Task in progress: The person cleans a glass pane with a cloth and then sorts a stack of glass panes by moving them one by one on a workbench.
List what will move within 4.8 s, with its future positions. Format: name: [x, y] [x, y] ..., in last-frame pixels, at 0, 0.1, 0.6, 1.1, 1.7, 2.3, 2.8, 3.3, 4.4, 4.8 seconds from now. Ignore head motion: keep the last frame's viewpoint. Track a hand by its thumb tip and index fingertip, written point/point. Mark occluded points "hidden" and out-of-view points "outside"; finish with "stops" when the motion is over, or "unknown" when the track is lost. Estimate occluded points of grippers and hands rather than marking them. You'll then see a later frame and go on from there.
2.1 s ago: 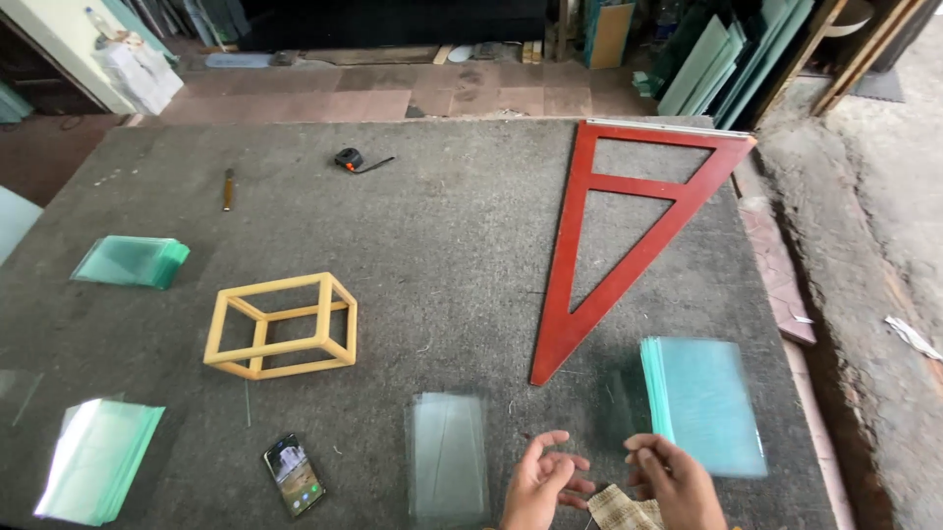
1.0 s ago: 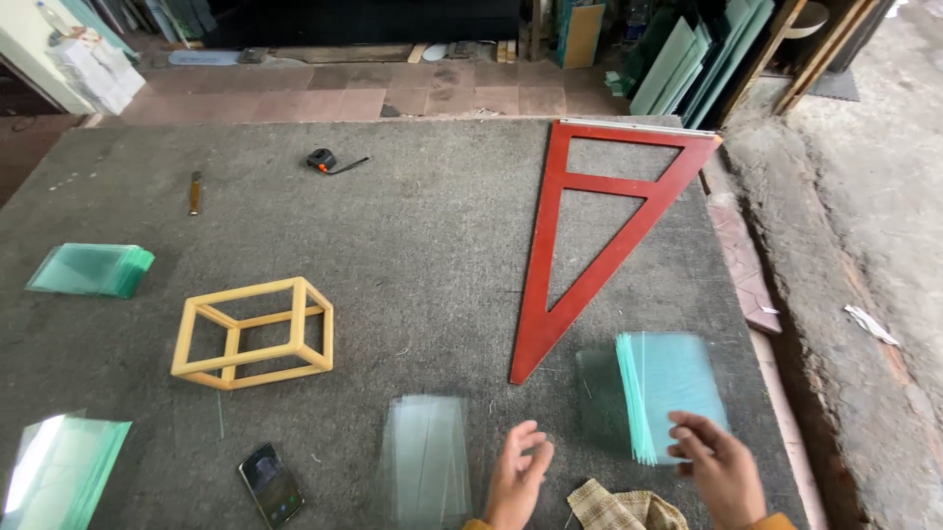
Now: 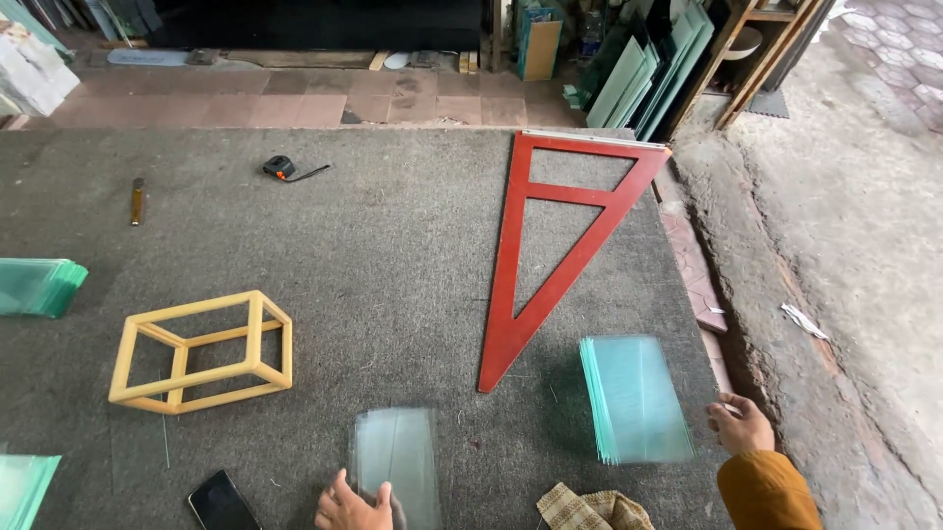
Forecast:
clear glass pane: [678, 395] [680, 403] [433, 473] [395, 483] [395, 483] hidden hidden hidden hidden hidden
clear glass pane: hidden hidden [641, 398] [649, 400] [529, 445] [400, 483] [400, 482] hidden hidden hidden
clear glass pane: hidden hidden hidden hidden [640, 404] [647, 400] [585, 417] [401, 491] hidden hidden
clear glass pane: hidden hidden hidden hidden hidden hidden [642, 400] [642, 400] [413, 489] [395, 476]
left hand: [388, 483]/[346, 472] [409, 477]/[369, 458] [428, 459]/[428, 439] [373, 484]/[338, 470] [499, 460]/[495, 450] [373, 485]/[350, 477] [519, 449]/[511, 429] [365, 483]/[365, 475] [407, 464]/[411, 457] [359, 486]/[342, 476]
right hand: [709, 405]/[717, 399] [715, 404]/[718, 398] [610, 424]/[619, 408] [674, 405]/[689, 399] [581, 457]/[570, 453] [672, 405]/[692, 406] [628, 447]/[621, 443] [657, 400]/[686, 384] [626, 421]/[623, 412] [663, 405]/[685, 398]

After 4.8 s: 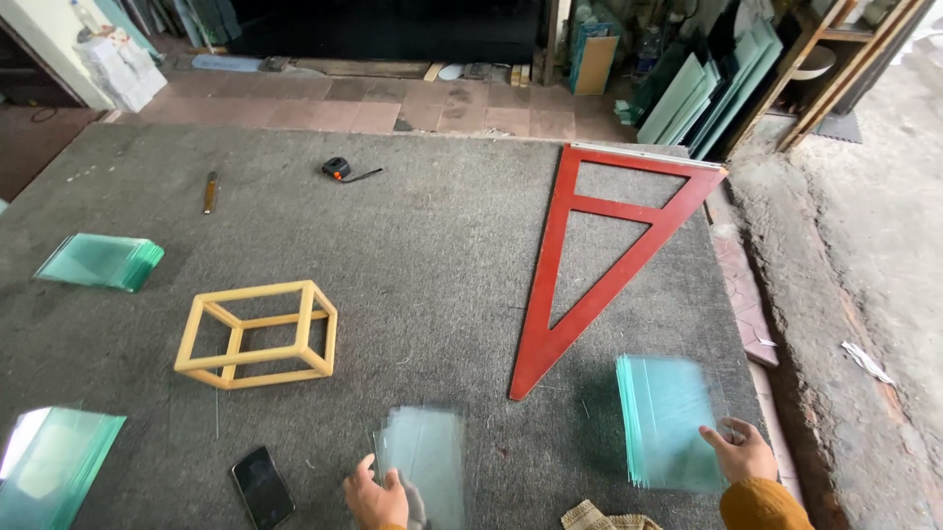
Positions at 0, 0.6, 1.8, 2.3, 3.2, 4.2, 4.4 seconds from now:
clear glass pane: [678, 423] [622, 428] [427, 463] hidden hidden hidden hidden
clear glass pane: hidden [674, 420] [647, 428] [421, 476] [428, 464] hidden hidden
clear glass pane: hidden hidden hidden [671, 421] [687, 434] [482, 460] [427, 469]
left hand: [388, 468]/[372, 457] [552, 445]/[553, 431] [524, 445]/[519, 434] [394, 464]/[389, 450] [532, 473]/[522, 445] [509, 446]/[509, 439] [394, 466]/[394, 459]
right hand: [700, 425]/[725, 421] [682, 463]/[665, 452] [707, 467]/[694, 458] [683, 424]/[724, 414] [754, 475]/[744, 467] [673, 420]/[680, 396] [704, 394]/[725, 371]

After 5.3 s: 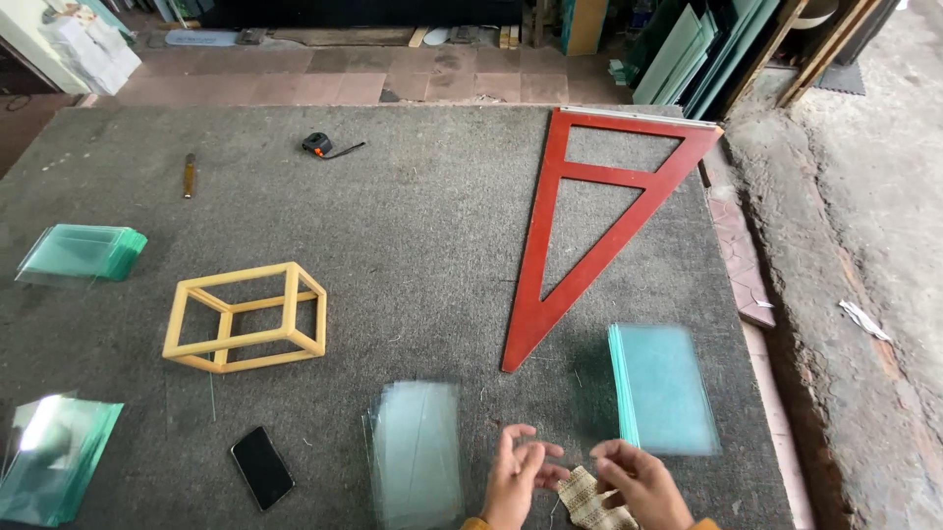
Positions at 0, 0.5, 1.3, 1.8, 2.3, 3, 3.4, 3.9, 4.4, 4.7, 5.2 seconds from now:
clear glass pane: [567, 434] [417, 458] [408, 440] hidden hidden hidden hidden hidden hidden hidden hidden
clear glass pane: [666, 389] [666, 389] [631, 413] [411, 457] [419, 443] hidden hidden hidden hidden hidden hidden
clear glass pane: hidden hidden hidden [658, 387] [718, 391] [414, 465] [413, 453] [413, 453] hidden hidden hidden
clear glass pane: hidden hidden hidden hidden hidden [659, 382] [672, 386] [616, 403] [414, 460] [414, 442] [414, 442]
clear glass pane: hidden hidden hidden hidden hidden hidden hidden hidden [665, 385] [681, 388] [612, 400]
left hand: [528, 441]/[535, 431] [377, 454]/[376, 451] [553, 453]/[553, 441] [373, 449]/[365, 438] [393, 442]/[357, 443] [380, 450]/[371, 442] [387, 448]/[355, 448] [519, 426]/[520, 414] [382, 441]/[377, 439] [385, 444]/[343, 448] [530, 423]/[535, 411]
right hand: [604, 462]/[596, 460] [674, 385]/[718, 369] [673, 457]/[671, 451] [667, 380]/[707, 364] [709, 402]/[707, 409] [646, 393]/[666, 372] [691, 403]/[717, 398] [664, 451]/[653, 450] [669, 391]/[714, 374] [697, 414]/[719, 412] [649, 454]/[640, 453]

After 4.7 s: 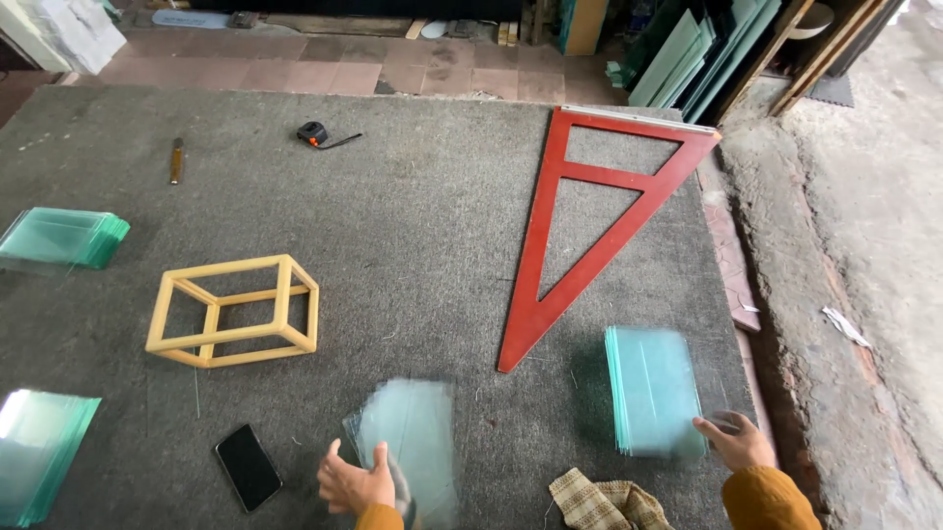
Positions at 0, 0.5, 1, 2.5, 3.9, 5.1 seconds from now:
clear glass pane: [678, 393] [612, 404] [407, 438] hidden hidden hidden
clear glass pane: hidden hidden hidden [614, 413] [402, 439] hidden
clear glass pane: hidden hidden hidden [661, 392] [551, 408] [409, 440]
clear glass pane: hidden hidden hidden hidden [655, 391] [713, 416]
left hand: [380, 443]/[337, 446] [532, 426]/[535, 414] [369, 447]/[359, 448] [548, 437]/[542, 423] [471, 455]/[451, 424] [385, 461]/[332, 462]
right hand: [693, 420]/[714, 417] [648, 460]/[639, 458] [675, 398]/[708, 392] [656, 454]/[648, 449] [573, 407]/[567, 394] [762, 441]/[755, 438]

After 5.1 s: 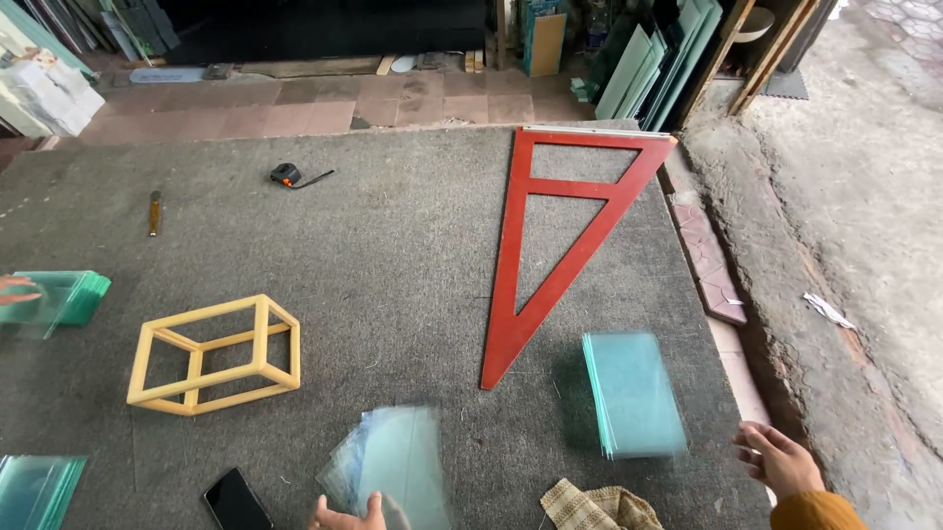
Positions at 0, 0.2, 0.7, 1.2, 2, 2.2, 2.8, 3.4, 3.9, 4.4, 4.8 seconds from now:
clear glass pane: [695, 409] [628, 405] [399, 488] [396, 473] hidden hidden hidden hidden hidden hidden hidden
clear glass pane: hidden hidden [632, 392] [663, 393] [421, 473] [391, 489] [394, 468] hidden hidden hidden hidden
clear glass pane: hidden hidden hidden hidden [636, 392] [636, 392] [704, 420] [431, 471] [398, 483] [395, 465] hidden
clear glass pane: hidden hidden hidden hidden hidden hidden hidden [633, 389] [668, 404] [656, 402] [431, 475]
left hand: [376, 491]/[323, 498] [451, 457]/[442, 443] [361, 475]/[362, 470] [358, 491]/[310, 505] [401, 460]/[395, 455] [352, 487]/[349, 490] [360, 487]/[308, 500] [425, 460]/[417, 458] [350, 500]/[326, 513] [418, 454]/[392, 450] [431, 452]/[424, 450]
right hand: [742, 428]/[735, 426] [680, 454]/[669, 454] [633, 396]/[649, 382] [688, 422]/[702, 430] [589, 436]/[590, 428] [650, 393]/[688, 380] [744, 446]/[744, 445] [613, 431]/[610, 421] [677, 408]/[703, 405] [700, 437]/[689, 428] [585, 431]/[579, 420]

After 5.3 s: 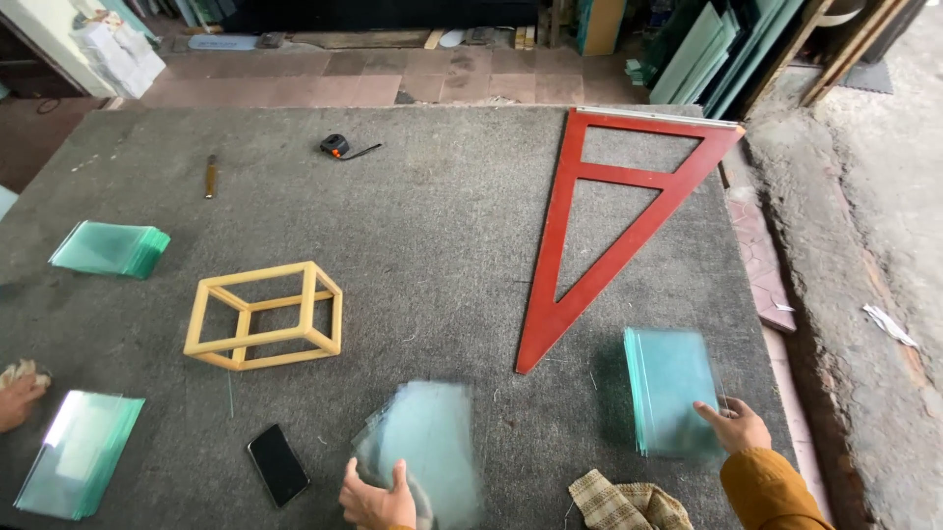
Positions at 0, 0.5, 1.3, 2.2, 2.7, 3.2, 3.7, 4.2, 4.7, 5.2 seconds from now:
clear glass pane: [684, 393] [726, 411] [433, 459] [439, 440] hidden hidden hidden hidden hidden hidden
clear glass pane: hidden hidden [679, 393] [579, 433] [433, 460] [433, 447] [433, 447] hidden hidden hidden
clear glass pane: hidden hidden hidden [680, 392] [680, 392] [741, 420] [551, 426] [436, 460] [432, 444] hidden
clear glass pane: hidden hidden hidden hidden hidden hidden [680, 393] [680, 393] [754, 409] [467, 458]
left hand: [397, 461]/[352, 466] [467, 431]/[443, 418] [404, 456]/[380, 451] [552, 434]/[551, 421] [396, 455]/[380, 451] [421, 448]/[379, 435] [520, 428]/[515, 420] [412, 452]/[382, 449] [439, 442]/[413, 425] [469, 438]/[462, 436]
right hand: [695, 402]/[721, 401] [776, 453]/[766, 446] [692, 391]/[730, 381] [620, 468]/[611, 466] [693, 399]/[715, 385] [780, 445]/[782, 442] [601, 459]/[593, 447] [693, 393]/[725, 385] [799, 441]/[790, 436] [602, 444]/[593, 428]

